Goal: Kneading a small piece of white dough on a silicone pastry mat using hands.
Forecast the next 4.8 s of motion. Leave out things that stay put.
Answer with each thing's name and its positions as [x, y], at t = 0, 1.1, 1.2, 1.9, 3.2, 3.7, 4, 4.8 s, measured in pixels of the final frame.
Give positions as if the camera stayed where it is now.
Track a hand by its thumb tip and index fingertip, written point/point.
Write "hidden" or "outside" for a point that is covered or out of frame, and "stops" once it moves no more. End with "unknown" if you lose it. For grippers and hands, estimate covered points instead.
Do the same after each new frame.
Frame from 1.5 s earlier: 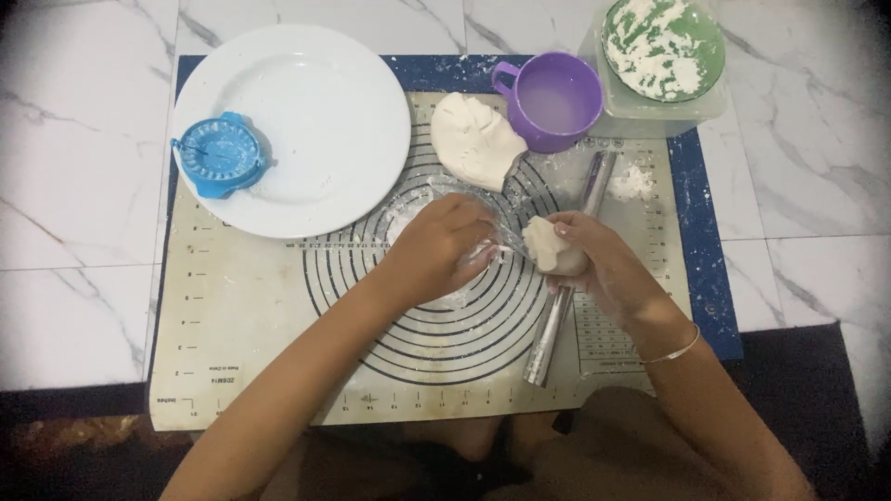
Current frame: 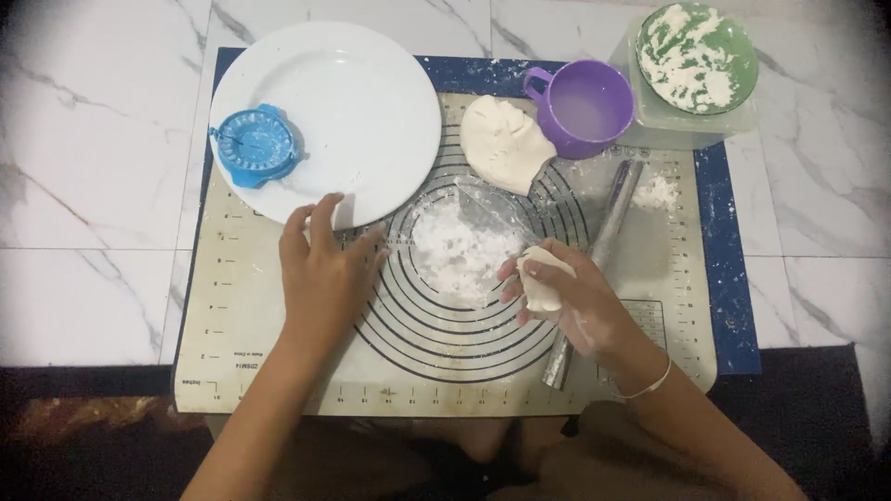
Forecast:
small piece of white dough: [544, 280] [560, 308] [553, 310] [538, 321] [467, 281] [462, 272] [457, 269] [505, 260]
left hand: [380, 249]/[375, 232] [390, 245]/[387, 242] [423, 266]/[419, 263] [547, 328]/[522, 265] [423, 260]/[448, 242] [441, 226]/[457, 230] [429, 208]/[460, 243] [533, 238]/[523, 254]
right hand: [527, 259]/[525, 261] [541, 264]/[549, 287] [537, 269]/[539, 290] [558, 270]/[525, 300] [503, 322]/[497, 261] [548, 302]/[536, 265] [545, 302]/[526, 268] [572, 231]/[519, 211]

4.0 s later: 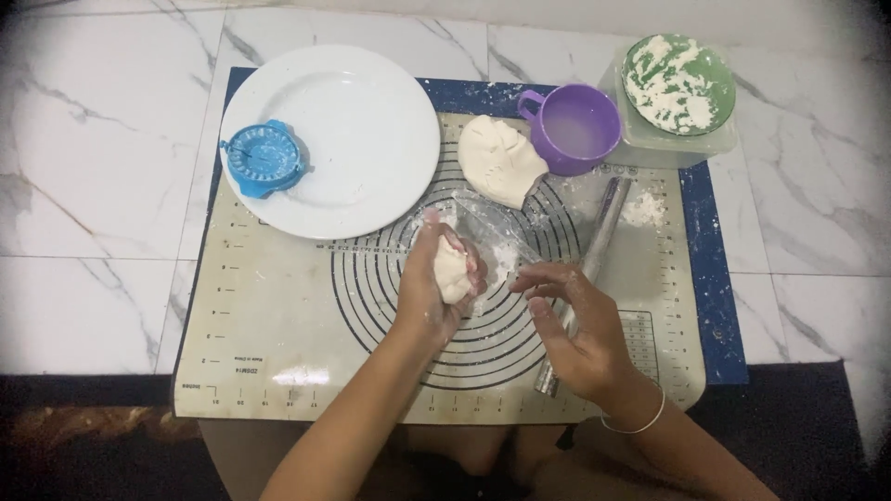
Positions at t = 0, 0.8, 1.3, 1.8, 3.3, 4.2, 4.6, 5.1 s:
small piece of white dough: [452, 270] [498, 261] [513, 262] [520, 286] [462, 228] [455, 232] [442, 229] [499, 221]
left hand: [426, 213]/[456, 245] [523, 239]/[514, 255] [520, 278]/[526, 223] [434, 200]/[469, 188] [455, 184]/[462, 170] [442, 177]/[463, 231] [414, 167]/[449, 210] [493, 214]/[497, 193]
right hand: [534, 297]/[517, 267] [560, 235]/[511, 218] [517, 223]/[499, 239] [517, 244]/[519, 278] [526, 236]/[509, 194] [556, 252]/[509, 227] [487, 266]/[499, 230] [499, 241]/[521, 209]

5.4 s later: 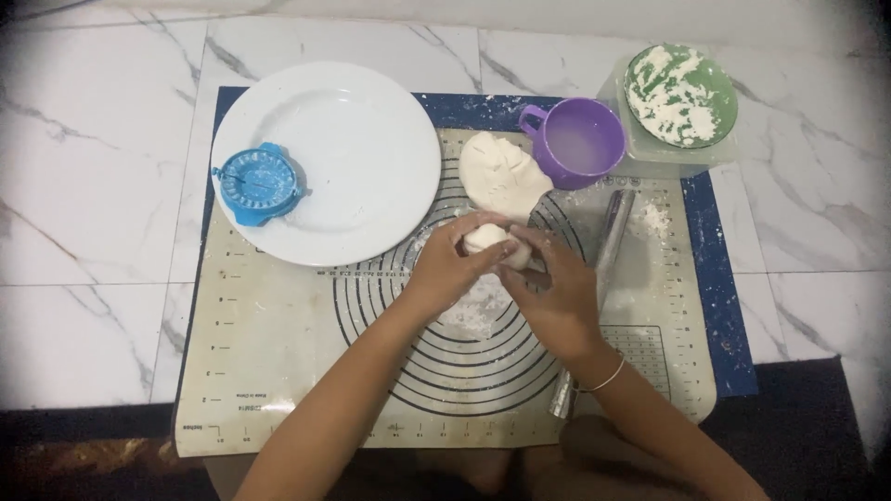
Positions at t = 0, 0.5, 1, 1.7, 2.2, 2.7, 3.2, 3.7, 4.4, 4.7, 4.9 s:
small piece of white dough: [496, 245] [495, 254] [491, 256] [489, 252] [453, 232] [441, 224] [432, 227] [415, 247] [413, 246] [421, 246] [428, 246]
clear plastic sheet: [480, 291] [480, 291] [480, 291] [480, 291] [480, 291] [480, 291] [478, 270] [468, 263] [470, 264] [478, 255] [478, 255]
left hand: [511, 249]/[502, 222] [510, 255]/[507, 231] [509, 262]/[508, 236] [492, 241]/[500, 229] [478, 223]/[469, 203] [450, 215]/[451, 183] [440, 201]/[448, 189] [384, 171]/[414, 235] [389, 178]/[412, 230] [404, 182]/[423, 227] [415, 187]/[433, 227]
right hand: [494, 268]/[514, 230] [506, 274]/[515, 242] [505, 273]/[514, 243] [518, 270]/[521, 244] [529, 193]/[539, 170] [506, 214]/[513, 186] [521, 252]/[525, 251] [499, 263]/[499, 254] [509, 276]/[506, 269] [518, 297]/[519, 290] [515, 292]/[519, 289]

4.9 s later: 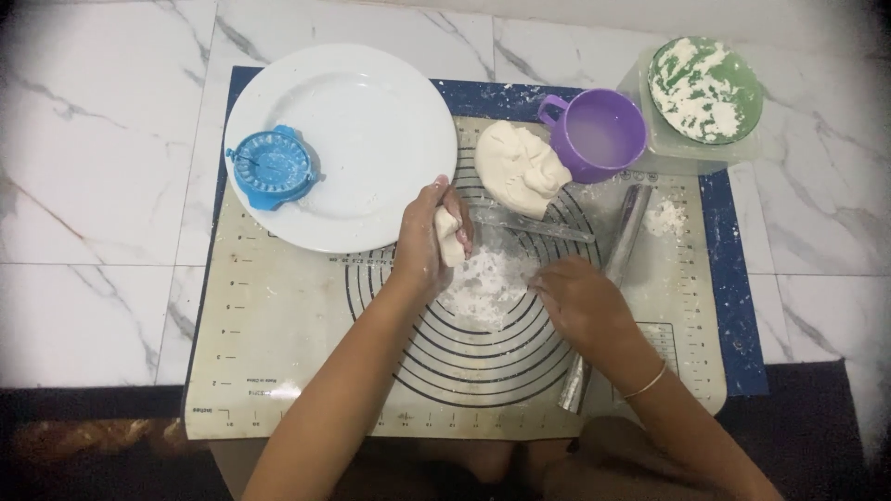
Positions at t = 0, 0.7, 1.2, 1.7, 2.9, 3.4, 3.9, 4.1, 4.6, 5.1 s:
small piece of white dough: [448, 237] [474, 255] [478, 255] [517, 262] hidden [515, 224] [509, 217] [477, 226] [462, 252] [471, 252]
left hand: [437, 175]/[454, 217] [445, 184]/[521, 183] [441, 192]/[517, 180] [424, 184]/[511, 185] [426, 182]/[476, 164] [438, 183]/[483, 175] [469, 184]/[504, 172] [440, 184]/[484, 194] [431, 181]/[470, 252] [448, 191]/[480, 260]
right hand: [532, 286]/[535, 283] [497, 258]/[494, 254] [503, 276]/[484, 260] [506, 267]/[505, 220] [573, 138]/[548, 200] [533, 156]/[509, 217] [530, 233]/[545, 192] [496, 254]/[514, 209] [521, 274]/[527, 242] [524, 272]/[520, 246]

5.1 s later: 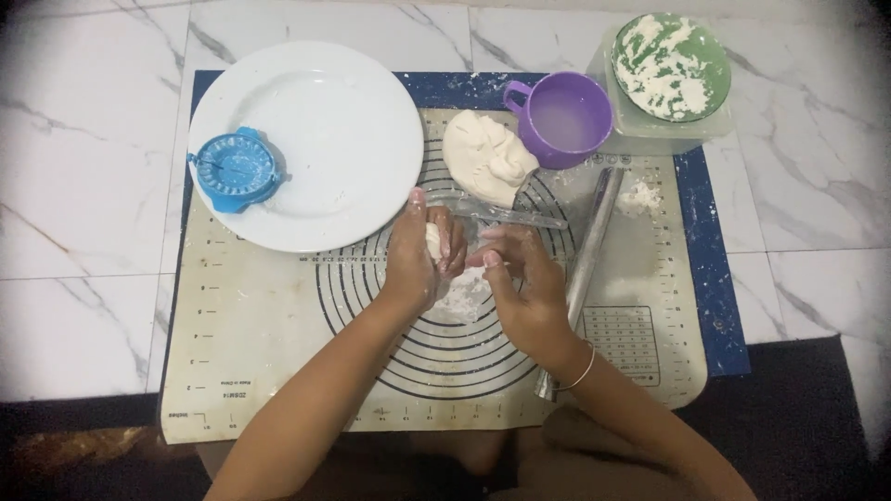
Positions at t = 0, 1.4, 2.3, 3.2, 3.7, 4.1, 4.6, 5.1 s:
small piece of white dough: [434, 242] [493, 291] [493, 288] [500, 271] [518, 286] [514, 294] [513, 298] [492, 276]
left hand: [407, 182]/[444, 250] [368, 207]/[436, 194] [368, 194]/[430, 201] [359, 187]/[425, 197] [369, 186]/[432, 200] [391, 186]/[442, 204] [395, 185]/[445, 206] [416, 192]/[457, 211]
right hand: [488, 260]/[482, 234] [481, 255]/[486, 290] [493, 252]/[473, 264] [508, 237]/[486, 230] [531, 230]/[518, 275] [514, 240]/[514, 290] [512, 238]/[513, 293] [505, 231]/[469, 249]

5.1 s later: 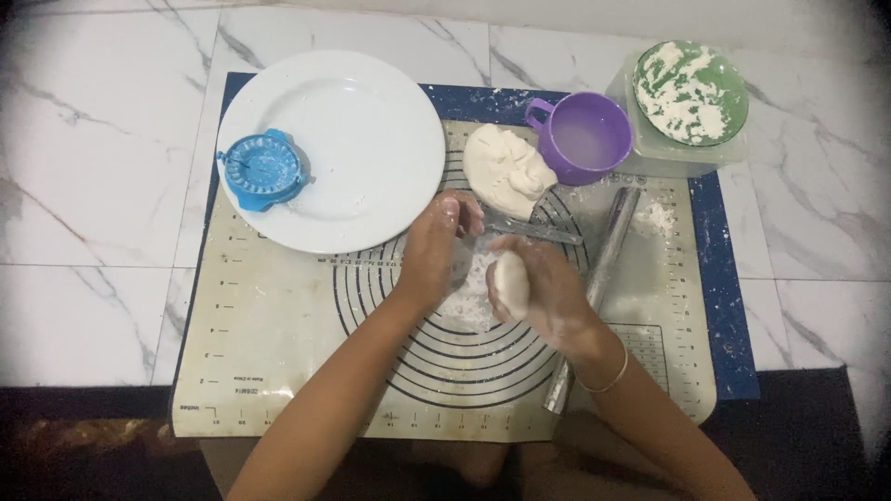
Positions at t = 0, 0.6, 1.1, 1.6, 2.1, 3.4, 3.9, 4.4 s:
small piece of white dough: [511, 283] [474, 228] [458, 233] [453, 244] [458, 252] [514, 315] [527, 291] [521, 254]
left hand: [444, 197]/[480, 218] [466, 196]/[491, 200] [456, 191]/[471, 206] [440, 187]/[460, 244] [458, 200]/[470, 254] [499, 280]/[505, 229] [451, 228]/[473, 205] [448, 222]/[474, 206]
right hand: [525, 239]/[489, 255] [479, 261]/[500, 223] [510, 255]/[519, 229] [505, 258]/[511, 233] [499, 260]/[504, 235] [493, 254]/[489, 235] [528, 266]/[512, 252] [538, 232]/[524, 245]

